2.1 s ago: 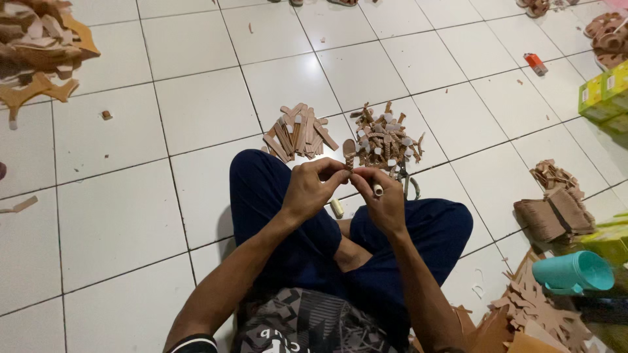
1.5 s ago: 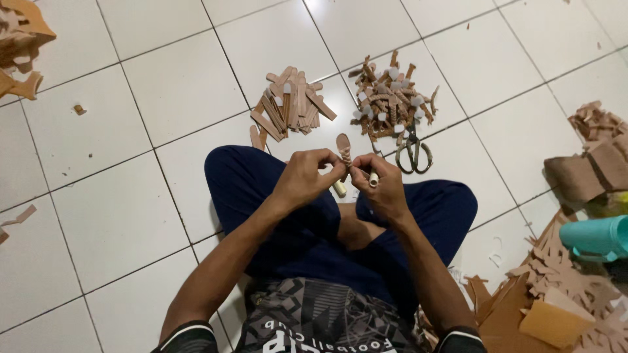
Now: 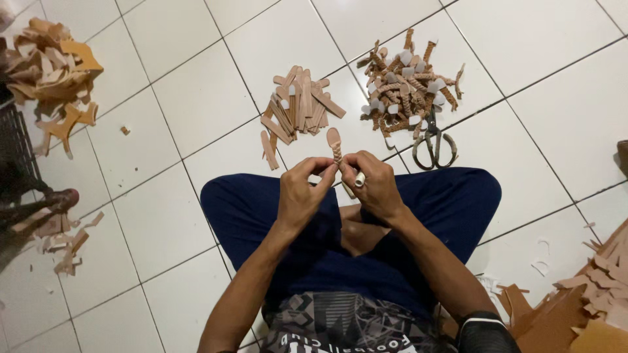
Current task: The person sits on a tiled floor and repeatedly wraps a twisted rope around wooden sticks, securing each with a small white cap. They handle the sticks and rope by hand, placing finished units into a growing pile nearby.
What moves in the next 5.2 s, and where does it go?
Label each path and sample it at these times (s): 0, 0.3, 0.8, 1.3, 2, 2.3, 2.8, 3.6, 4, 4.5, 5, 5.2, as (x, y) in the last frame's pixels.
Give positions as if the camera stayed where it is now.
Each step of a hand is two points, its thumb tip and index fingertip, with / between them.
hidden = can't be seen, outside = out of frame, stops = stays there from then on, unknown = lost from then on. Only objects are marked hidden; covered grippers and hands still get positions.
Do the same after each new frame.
braided tan strip with rounded tip: (337, 150) (327, 151) (346, 142) (355, 152) (342, 146) (349, 147) (348, 153) (347, 156) (346, 157) (343, 157) (340, 153) (338, 156)
small white tube tool: (360, 179) (365, 171) (373, 165) (379, 162) (374, 173) (375, 170) (365, 185) (378, 179) (378, 180) (375, 179) stops
left hand: (334, 168)/(331, 160) (328, 168)/(325, 162) (342, 160)/(339, 157) (345, 170)/(348, 163) (339, 161)/(340, 158) (345, 162)/(346, 158) (345, 165)/(352, 169) (345, 176)/(350, 166) (345, 175)/(345, 169) (341, 176)/(341, 171) (339, 168)/(345, 164) (339, 172)/(344, 170)
right hand: (341, 167)/(345, 162) (340, 164)/(341, 155) (350, 155)/(348, 160) (350, 158)/(354, 163) (347, 163)/(347, 156) (353, 162)/(354, 160) (352, 170)/(360, 165) (354, 171)/(354, 167) (354, 172)/(355, 170) (353, 173)/(355, 169) (348, 168)/(347, 170) (346, 168)/(346, 167)

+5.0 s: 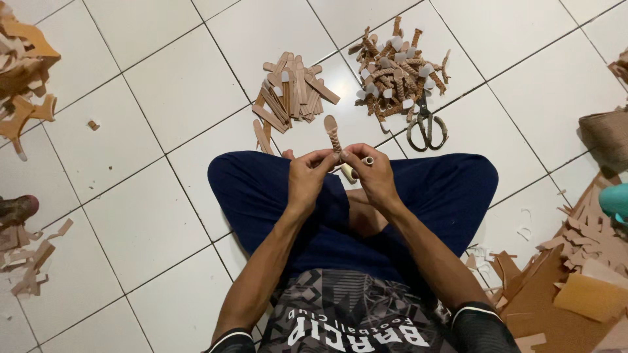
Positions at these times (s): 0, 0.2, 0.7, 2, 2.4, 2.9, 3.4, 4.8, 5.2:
braided tan strip with rounded tip: (335, 139) (334, 142) (337, 141) (343, 141) (342, 143) (338, 141) (341, 135) (355, 166) (356, 159)
small white tube tool: (368, 161) (368, 160) (373, 159) (377, 166) (375, 166) (377, 166) (372, 157) (376, 188) (406, 158)
left hand: (336, 154)/(339, 150) (336, 157)/(339, 156) (339, 158)/(341, 151) (344, 161)/(347, 158) (343, 164)/(346, 155) (340, 160)/(341, 154) (343, 155)/(340, 151) (348, 176)/(349, 177) (353, 189)/(356, 185)
right hand: (344, 154)/(342, 156) (342, 154)/(341, 153) (349, 149)/(341, 148) (354, 156)/(351, 152) (352, 159)/(351, 156) (352, 156)/(349, 150) (351, 151)/(345, 156) (363, 179)/(366, 172) (393, 137)/(380, 161)

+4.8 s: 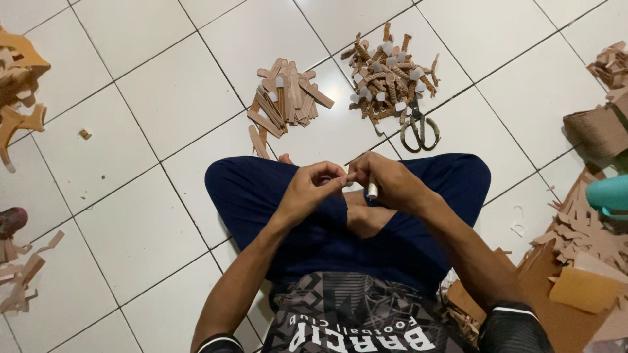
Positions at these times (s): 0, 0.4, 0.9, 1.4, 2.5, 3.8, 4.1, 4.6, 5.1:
braided tan strip with rounded tip: (350, 169) (352, 163) (340, 169) (331, 160) (318, 156) (340, 166) (337, 178) (340, 163) (346, 169)
small white tube tool: (372, 190) (401, 160) (368, 192) (372, 183) (387, 202) (369, 182) (351, 199) (358, 161) (360, 170)
left hand: (344, 180)/(345, 180) (350, 192)/(352, 187) (343, 168)/(342, 162) (329, 159)/(330, 156) (313, 150)/(319, 150) (336, 168)/(336, 165) (336, 179)/(331, 172) (338, 168)/(322, 136) (346, 177)/(343, 142)
right hand: (359, 182)/(362, 175) (387, 139)/(376, 163) (351, 190)/(353, 181) (345, 181)/(344, 176) (359, 191)/(360, 184) (345, 171)/(338, 167) (336, 190)/(347, 183) (352, 163)/(352, 160) (348, 172)/(356, 160)

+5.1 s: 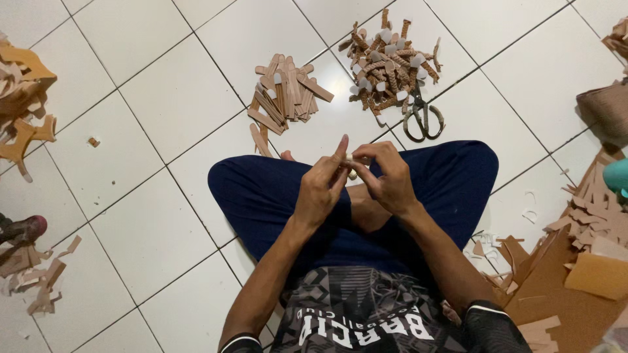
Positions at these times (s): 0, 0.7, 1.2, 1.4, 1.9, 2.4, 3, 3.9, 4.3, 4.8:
braided tan strip with rounded tip: (348, 163) (337, 164) (344, 155) (347, 144) (338, 140) (349, 157) (319, 141) (401, 102) (373, 112) (373, 112)
small white tube tool: (362, 163) (348, 180) (350, 180) (383, 155) (385, 168) (394, 149) (374, 174) (409, 109) (388, 137) (380, 140)
flat tan slit strip with rounded tip: (259, 140) (259, 140) (259, 140) (259, 140) (259, 140) (259, 140) (259, 140) (259, 140) (264, 144) (269, 148)
left hand: (349, 171)/(344, 136) (344, 170)/(340, 136) (349, 152)/(338, 123) (349, 146)/(340, 129) (341, 143)/(335, 131) (351, 152)/(352, 148) (302, 126)/(307, 121) (309, 135)/(289, 110) (270, 106)/(261, 104) (271, 109)/(263, 112)
right hand: (351, 165)/(358, 153) (350, 182)/(340, 170) (353, 182)/(344, 177) (387, 156)/(372, 153) (372, 169)/(368, 162) (388, 143)/(374, 133) (356, 173)/(355, 172) (396, 84)/(389, 96) (362, 121)/(363, 124) (354, 129)/(356, 130)

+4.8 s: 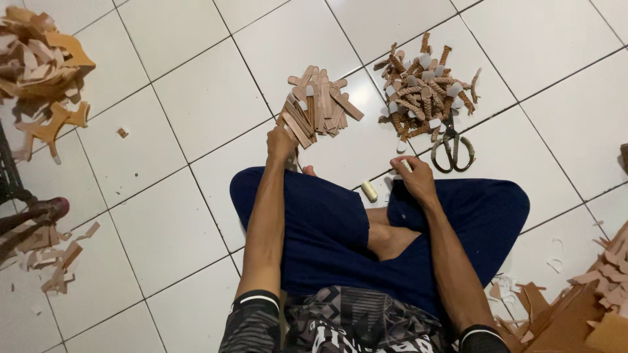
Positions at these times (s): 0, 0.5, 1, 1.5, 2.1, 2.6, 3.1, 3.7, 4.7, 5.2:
small white tube tool: (406, 165) (403, 165) (397, 173) (391, 181) (385, 185) (389, 188) (384, 196) (388, 196) stops
flat tan slit strip with rounded tip: (291, 157) (301, 135) (351, 168) (369, 190) (363, 196) (369, 197) (360, 195) (365, 195) stops
left hand: (299, 118)/(290, 121) (314, 110)/(305, 105) (356, 157)/(356, 144) (362, 181)/(359, 178) (363, 183)/(357, 178) (366, 191)/(367, 189) (361, 185)/(363, 184) (363, 189)/(364, 189) (362, 189)/(368, 191) (365, 194)/(367, 192)
right hand: (382, 150)/(383, 151) (378, 151)/(382, 152) (371, 158)/(370, 157) (371, 177)/(370, 177) (370, 182)/(365, 187) (371, 180)/(367, 181) (367, 189)/(369, 181) (370, 190)/(371, 184) (373, 191)/(372, 188) (374, 193)/(372, 191)

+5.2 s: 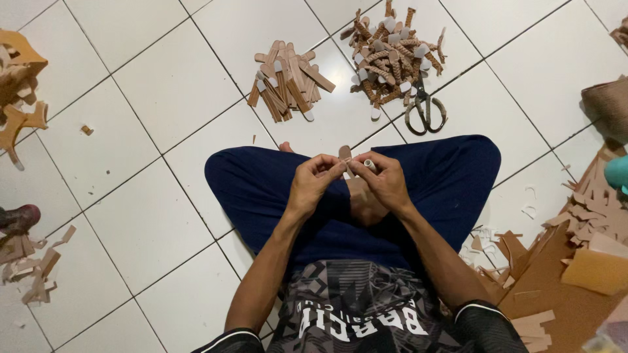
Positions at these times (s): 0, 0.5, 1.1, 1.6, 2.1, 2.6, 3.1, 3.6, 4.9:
flat tan slit strip with rounded tip: (348, 167) (351, 168) (347, 167) (348, 171) (352, 175) (345, 174) (349, 185) (349, 176) (341, 171)
left hand: (343, 165)/(345, 164) (347, 168)/(347, 163) (339, 165)/(346, 169) (344, 177)/(345, 171) (348, 180)/(349, 174) (343, 176)/(340, 172) (343, 177)/(336, 172) (344, 178)/(343, 173) (340, 165)/(340, 161)
right hand: (351, 164)/(350, 162) (356, 162)/(353, 165) (353, 171)/(350, 167) (354, 176)/(351, 172) (354, 164)/(353, 174) (351, 175)/(351, 174) (348, 175)/(345, 174) (350, 172)/(348, 166) (349, 166)/(348, 163)

